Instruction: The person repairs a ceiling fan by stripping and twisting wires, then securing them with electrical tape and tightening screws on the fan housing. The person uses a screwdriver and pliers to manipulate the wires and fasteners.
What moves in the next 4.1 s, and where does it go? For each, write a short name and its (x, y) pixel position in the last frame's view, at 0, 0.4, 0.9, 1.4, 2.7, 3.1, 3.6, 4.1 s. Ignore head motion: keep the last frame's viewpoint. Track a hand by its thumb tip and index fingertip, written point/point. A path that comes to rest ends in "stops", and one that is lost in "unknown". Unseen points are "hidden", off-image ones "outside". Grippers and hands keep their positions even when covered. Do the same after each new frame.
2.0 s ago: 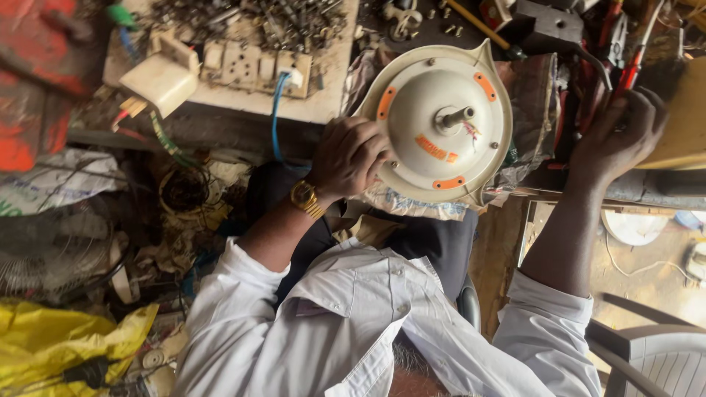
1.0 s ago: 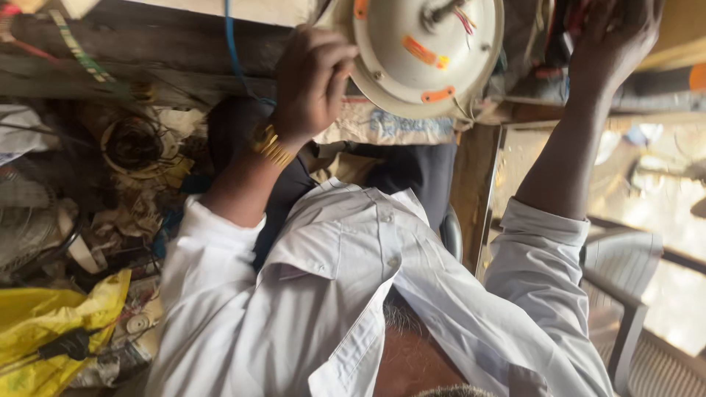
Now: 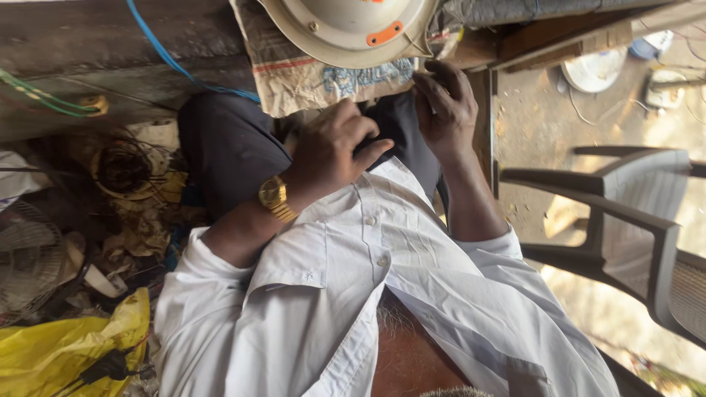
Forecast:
small pale strip of tape: hidden (416, 71) (403, 49) (399, 23) (413, 23) (412, 42) (417, 60) (416, 74)
left hand: (389, 147)/(367, 136) (395, 110)/(397, 80) (389, 68)/(392, 56) (389, 33)/(395, 23) (398, 25)/(400, 4) (394, 39)/(399, 17) (397, 56)/(403, 37) (406, 91)/(402, 61)
right hand: (418, 89)/(417, 75) (413, 92)/(412, 77) (405, 66)/(406, 48) (403, 30)/(403, 19) (406, 33)/(410, 17) (404, 48)/(407, 40) (423, 69)/(423, 61) (416, 91)/(422, 68)

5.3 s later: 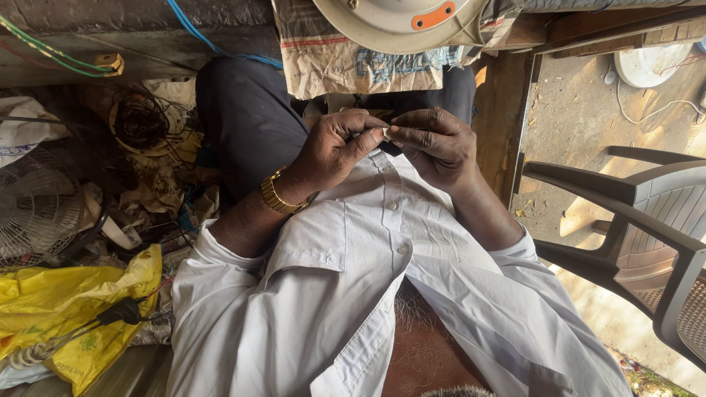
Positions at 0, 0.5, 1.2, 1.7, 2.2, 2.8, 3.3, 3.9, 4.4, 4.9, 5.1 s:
small pale strip of tape: (387, 132) (385, 135) (386, 145) (385, 146) (384, 146) (380, 144) (388, 141) (382, 150) (378, 133) (384, 131) (385, 132)
left hand: (382, 134)/(390, 135) (384, 146)/(389, 140) (389, 152)/(381, 143) (386, 154)/(377, 146) (384, 154)/(379, 139) (385, 152)/(380, 144) (379, 145)/(379, 143) (380, 157)/(376, 154) (370, 134)/(375, 133) (375, 135)/(378, 133) (379, 139)/(382, 136)
right hand: (393, 140)/(390, 130) (391, 149)/(398, 129) (391, 151)/(398, 142) (389, 152)/(394, 141) (391, 151)/(391, 142) (388, 150)/(393, 143) (389, 153)/(392, 133) (388, 156)/(390, 150) (409, 142)/(411, 139) (382, 145)/(392, 134) (385, 145)/(393, 139)

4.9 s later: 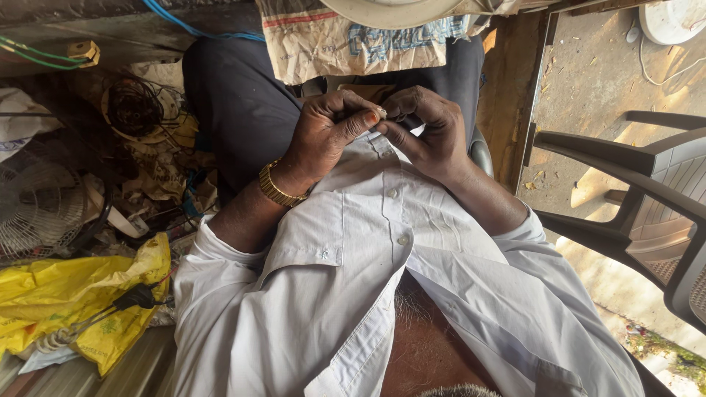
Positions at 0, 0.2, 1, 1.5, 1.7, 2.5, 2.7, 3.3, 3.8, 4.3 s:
left hand: (371, 118)/(374, 114) (375, 122)/(378, 118) (376, 126)/(374, 122) (376, 124)/(373, 119) (378, 134)/(368, 123) (375, 128)/(370, 123) stops
right hand: (378, 128)/(389, 116) (382, 127)/(391, 120) (381, 129)/(385, 121) (383, 129)/(385, 113) (381, 132)/(384, 113) (391, 118)/(393, 116) (389, 119)/(390, 115) (378, 126)/(383, 115) (379, 127)/(379, 118) (375, 127)/(374, 116)

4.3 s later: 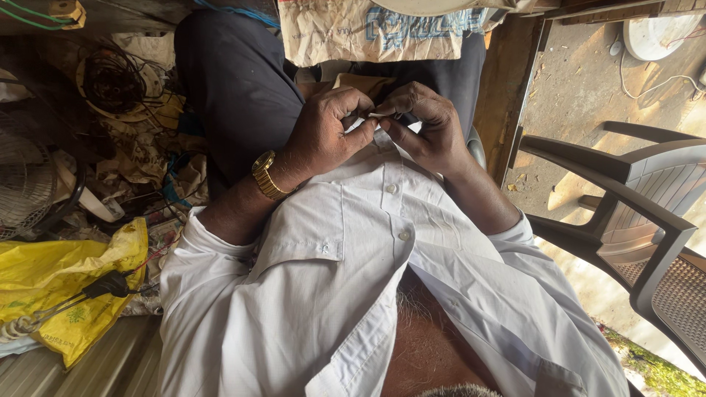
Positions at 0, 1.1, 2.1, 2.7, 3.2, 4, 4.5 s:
small pale strip of tape: (378, 115) (378, 116) (383, 116) (382, 126) (379, 122) (396, 112) (390, 117)
left hand: (377, 124)/(370, 115) (373, 123)/(377, 118) (380, 123)/(374, 117) (380, 130)/(371, 126) (377, 124)/(367, 121) (344, 99)/(366, 83) (371, 124)/(372, 73)
right hand: (381, 124)/(382, 113) (384, 125)/(381, 119) (381, 126)/(387, 114) (384, 129)/(394, 122) (378, 126)/(390, 118) (401, 115)/(407, 114) (397, 122)/(400, 119)

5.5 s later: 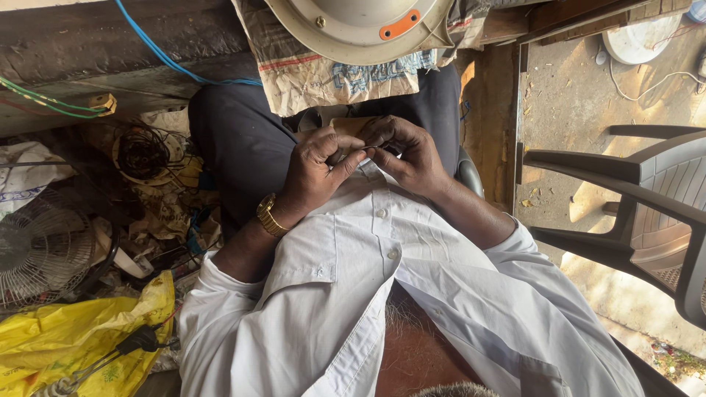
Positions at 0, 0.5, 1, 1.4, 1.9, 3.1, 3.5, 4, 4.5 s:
left hand: (364, 155)/(360, 143) (360, 155)/(355, 149) (367, 154)/(361, 147) (364, 154)/(357, 149) (363, 152)/(359, 146) (365, 151)/(359, 149) (365, 163)/(365, 160) (368, 169)/(370, 160) (359, 155)/(365, 152)
right hand: (369, 153)/(371, 148) (367, 156)/(368, 146) (372, 149)/(374, 146) (368, 156)/(371, 149) (366, 154)/(371, 147) (370, 149)/(374, 144) (375, 160)/(376, 151) (380, 165)/(376, 156) (369, 165)/(370, 142)

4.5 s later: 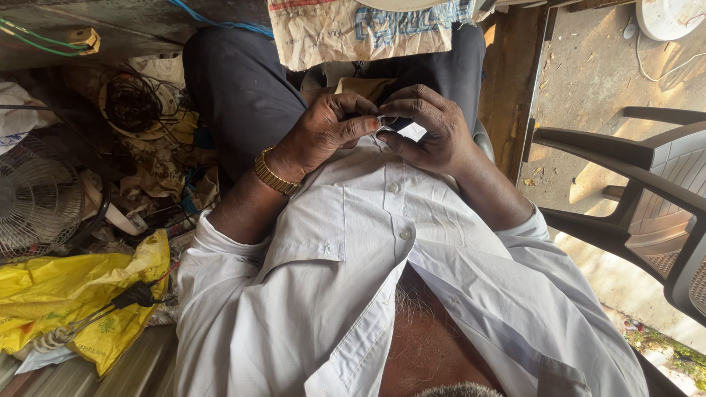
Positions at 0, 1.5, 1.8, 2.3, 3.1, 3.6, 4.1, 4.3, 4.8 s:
small pale strip of tape: (382, 120) (379, 108) (378, 103) (380, 106) (383, 114) stops
right hand: (381, 136)/(385, 111) (376, 127)/(382, 115) (384, 118)/(386, 111) (387, 120)/(385, 116) (388, 127)/(387, 123) (392, 124)/(389, 120) (389, 118)/(392, 115) stops

